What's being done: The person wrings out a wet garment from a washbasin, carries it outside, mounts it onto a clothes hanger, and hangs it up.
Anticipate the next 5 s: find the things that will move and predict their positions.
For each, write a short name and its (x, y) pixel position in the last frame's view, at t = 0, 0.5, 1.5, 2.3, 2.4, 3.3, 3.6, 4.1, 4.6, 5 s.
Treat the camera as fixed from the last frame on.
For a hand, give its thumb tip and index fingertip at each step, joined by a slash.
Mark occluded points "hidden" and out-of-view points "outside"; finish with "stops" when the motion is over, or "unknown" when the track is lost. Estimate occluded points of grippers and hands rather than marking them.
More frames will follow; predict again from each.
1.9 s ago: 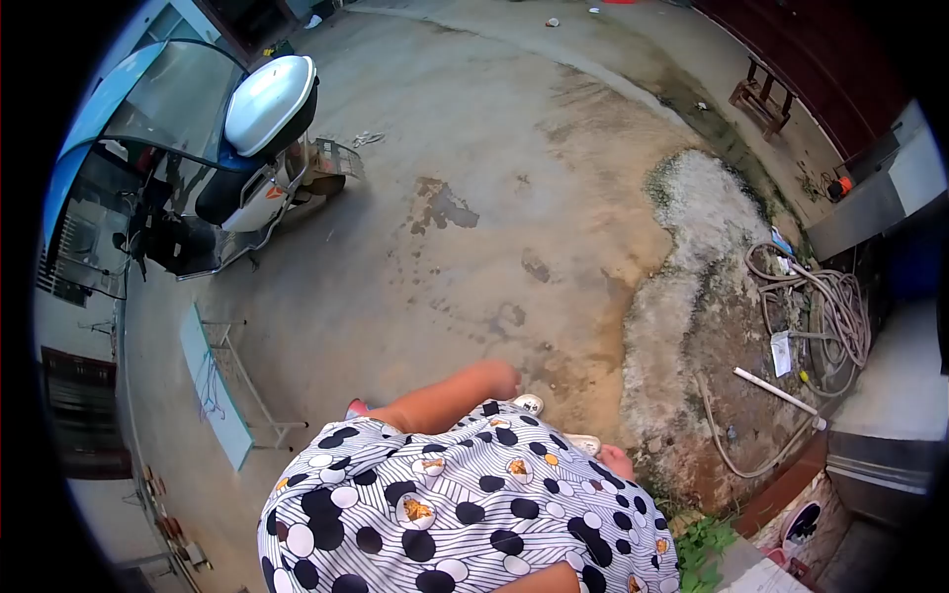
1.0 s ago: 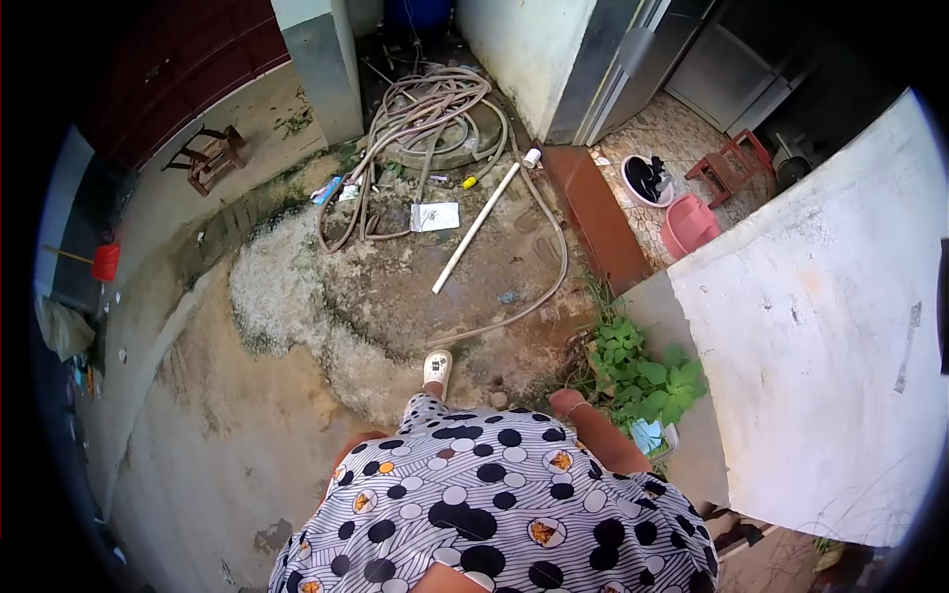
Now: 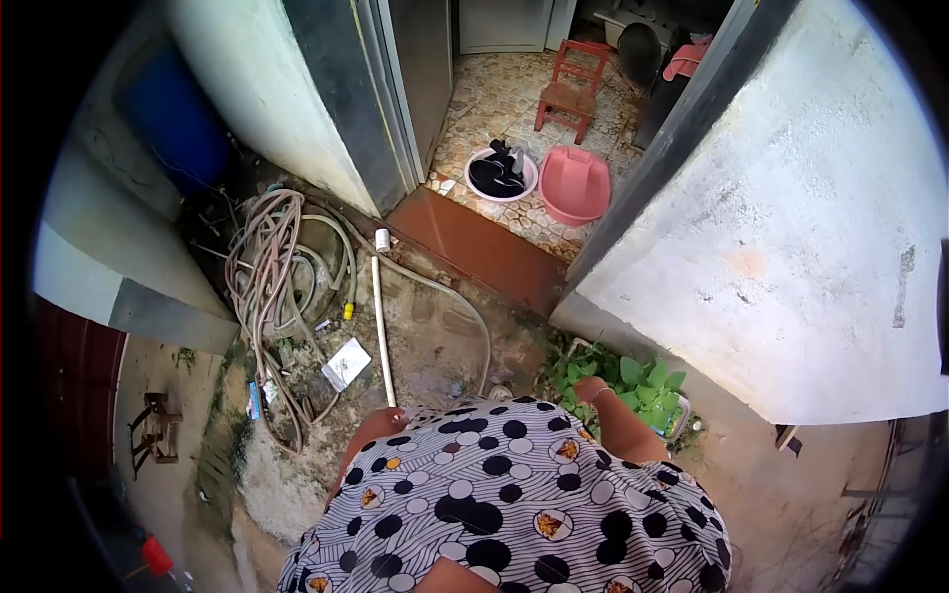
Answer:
left hand: (405, 420)/(402, 422) (402, 353)/(400, 352) (400, 204)/(398, 210) (446, 138)/(441, 147) (438, 144)/(436, 152) (479, 74)/(473, 82) (496, 109)/(496, 115) (515, 150)/(514, 152) (517, 128)/(516, 131) (496, 118)/(495, 119)
right hand: (580, 405)/(580, 396) (544, 342)/(544, 340) (518, 246)/(532, 255) (531, 141)/(539, 155) (532, 148)/(541, 162) (526, 29)/(520, 37) (500, 122)/(497, 136) (496, 148)/(487, 147) (503, 161)/(501, 166) (511, 155)/(512, 159)

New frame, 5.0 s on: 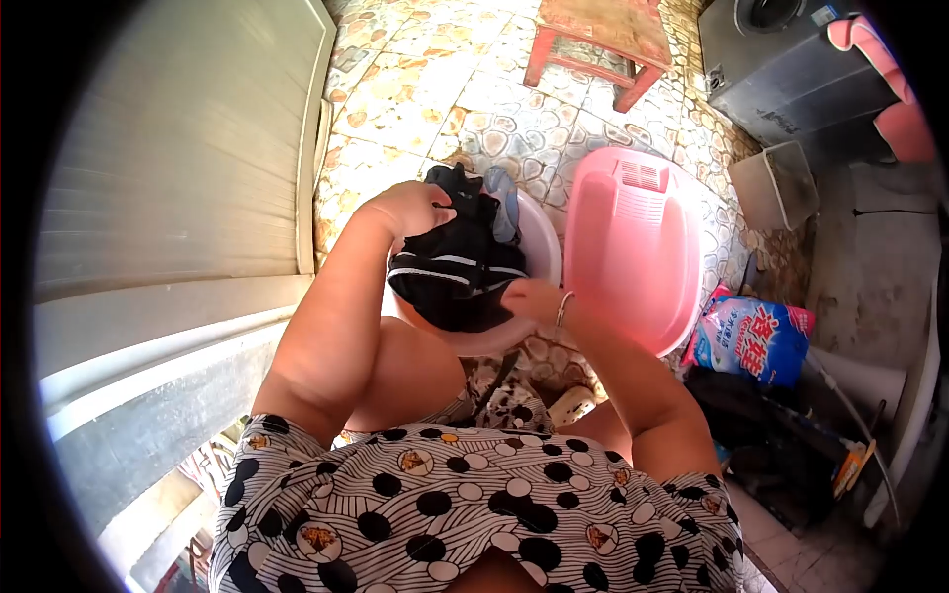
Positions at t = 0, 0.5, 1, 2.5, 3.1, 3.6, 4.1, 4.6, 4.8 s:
black garment with white stripes: (457, 277) (457, 277) (457, 277) (457, 277) (458, 282) (492, 264) (666, 270) (651, 289) (634, 288)
left hand: (448, 214)/(444, 202) (447, 213)/(445, 199) (467, 222)/(462, 205) (497, 229)/(491, 210) (490, 226)/(485, 207) (482, 201)/(466, 197) (475, 217)/(464, 196) (479, 222)/(469, 202) (484, 222)/(476, 203)
right hand: (504, 308)/(505, 302) (490, 367)/(487, 357) (546, 420)/(543, 407) (569, 273)/(564, 260) (466, 298)/(470, 254) (534, 236)/(534, 219) (784, 317)/(772, 251) (704, 304)/(700, 288) (667, 304)/(669, 261)

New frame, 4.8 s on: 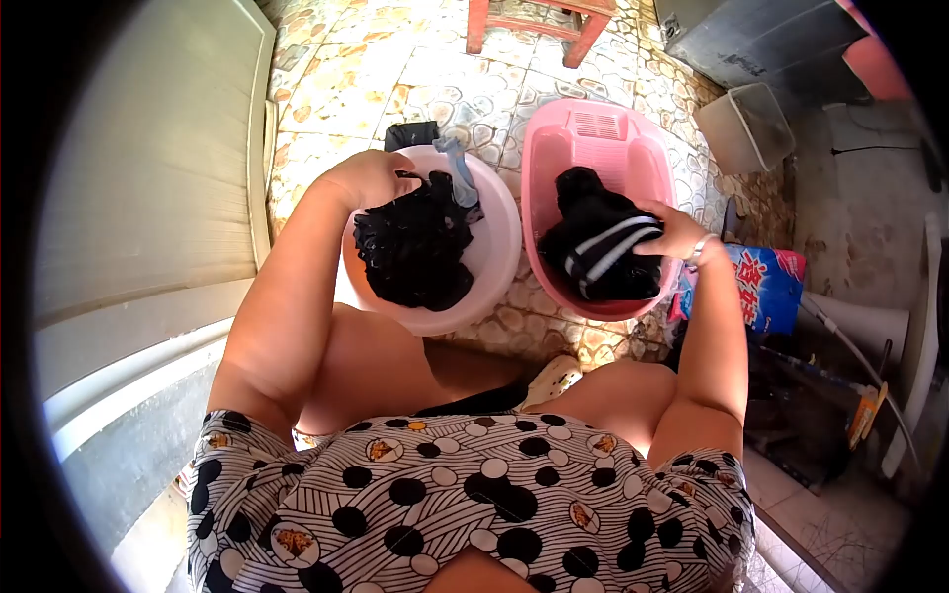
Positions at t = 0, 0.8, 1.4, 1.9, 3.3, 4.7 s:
black garment with white stripes: (601, 240) (601, 237) (598, 238) (599, 241) (696, 218) (569, 232)
left hand: (417, 186)/(410, 169) (460, 182)/(453, 169) (506, 232)/(505, 217) (524, 230)/(520, 205) (604, 244)/(602, 161) (550, 301)/(568, 278)
right hand: (638, 252)/(634, 205) (572, 239)/(563, 213) (564, 236)/(564, 208) (641, 208)/(622, 193) (792, 244)/(808, 217) (597, 299)/(578, 250)

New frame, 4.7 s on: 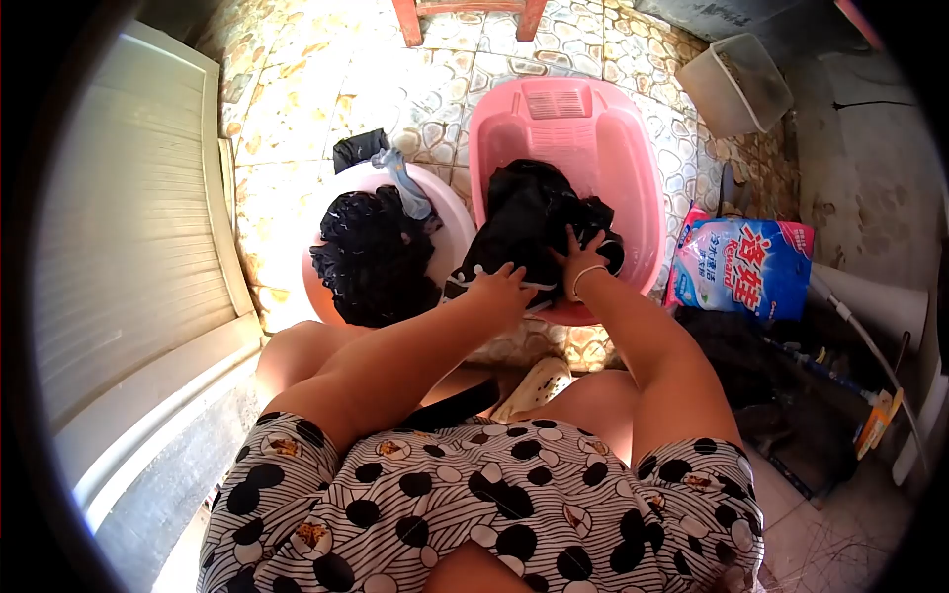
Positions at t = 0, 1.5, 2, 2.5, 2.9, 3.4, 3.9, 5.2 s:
black garment with white stripes: (534, 230) (548, 260) (588, 253) (636, 267) (638, 257) (610, 233) (565, 213) (505, 212)
left hand: (512, 316)/(533, 287) (481, 301)/(481, 271) (459, 262)/(450, 205) (559, 345)/(558, 216) (552, 314)/(552, 216) (506, 244)/(519, 212) (499, 222)/(508, 173) (515, 296)/(530, 249)
right hand: (573, 301)/(548, 248) (654, 225)/(639, 212) (736, 225)/(737, 184) (806, 284)/(835, 240) (775, 299)/(810, 250) (753, 219)/(766, 184) (684, 208)/(672, 182) (558, 278)/(544, 238)

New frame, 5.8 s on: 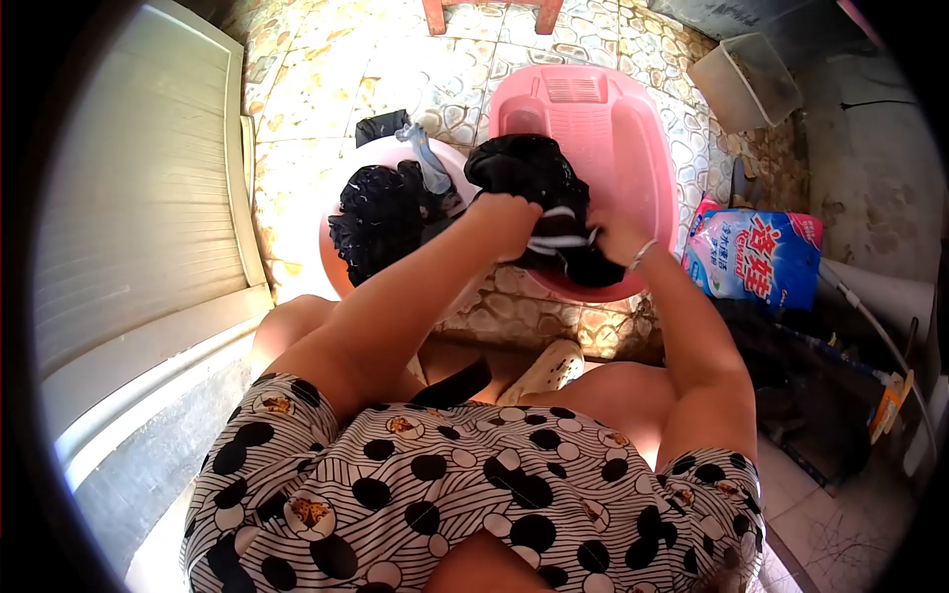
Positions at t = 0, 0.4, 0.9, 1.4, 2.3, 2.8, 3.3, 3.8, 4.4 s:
black garment with white stripes: (546, 208) (554, 215) (572, 214) (593, 243) (534, 188) (554, 259) (544, 231) (539, 222) (560, 191)
left hand: (518, 235)/(530, 218) (527, 154)/(535, 142) (553, 175)/(569, 150) (568, 222)/(587, 189) (420, 157)/(418, 151) (559, 229)/(562, 174) (524, 216)/(536, 182) (499, 228)/(523, 223) (416, 192)/(448, 182)
right hand: (598, 231)/(590, 222) (622, 168)/(619, 164) (527, 181)/(528, 160) (531, 203)/(532, 183) (672, 159)/(661, 119) (566, 202)/(572, 180) (582, 220)/(582, 191) (594, 208)/(596, 195) (675, 175)/(665, 174)

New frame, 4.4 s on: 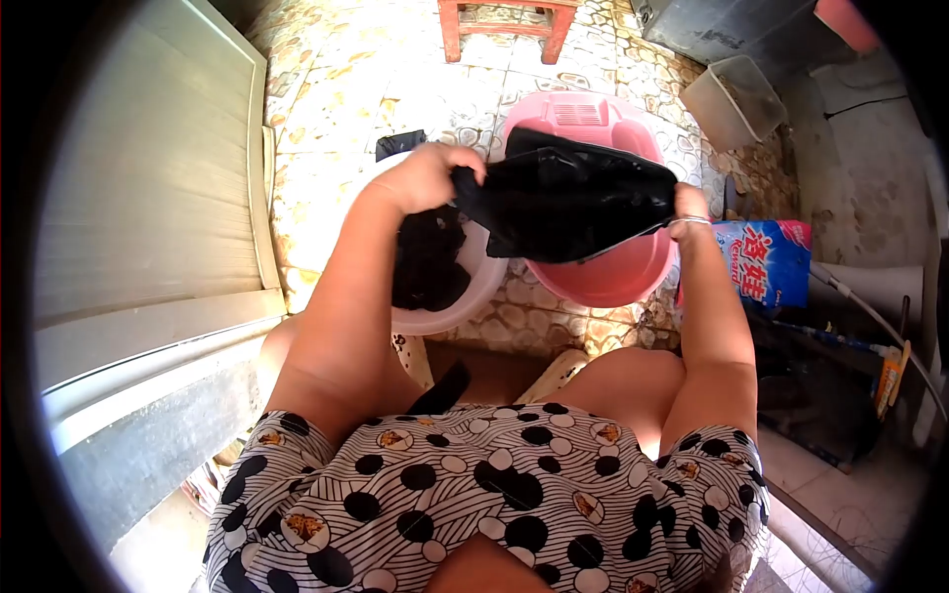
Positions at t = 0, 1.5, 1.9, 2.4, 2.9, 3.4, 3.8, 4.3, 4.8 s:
black garment with white stripes: (571, 197) (586, 181) (590, 202) (579, 194) (552, 216) (575, 187) (582, 194) (520, 170) (499, 161)
left hand: (447, 191)/(477, 182) (479, 180)/(495, 167) (543, 193)/(547, 166) (531, 167)/(545, 153) (539, 170)/(530, 171) (532, 155)/(525, 138) (557, 183)/(553, 154) (499, 100)/(466, 118) (432, 79)/(405, 103)
right hand: (671, 186)/(662, 186) (692, 126)/(682, 121) (676, 133)/(657, 116) (683, 133)/(679, 125) (569, 220)/(579, 156) (651, 174)/(628, 127) (609, 162)/(599, 126) (548, 241)/(555, 231) (587, 227)/(577, 215)

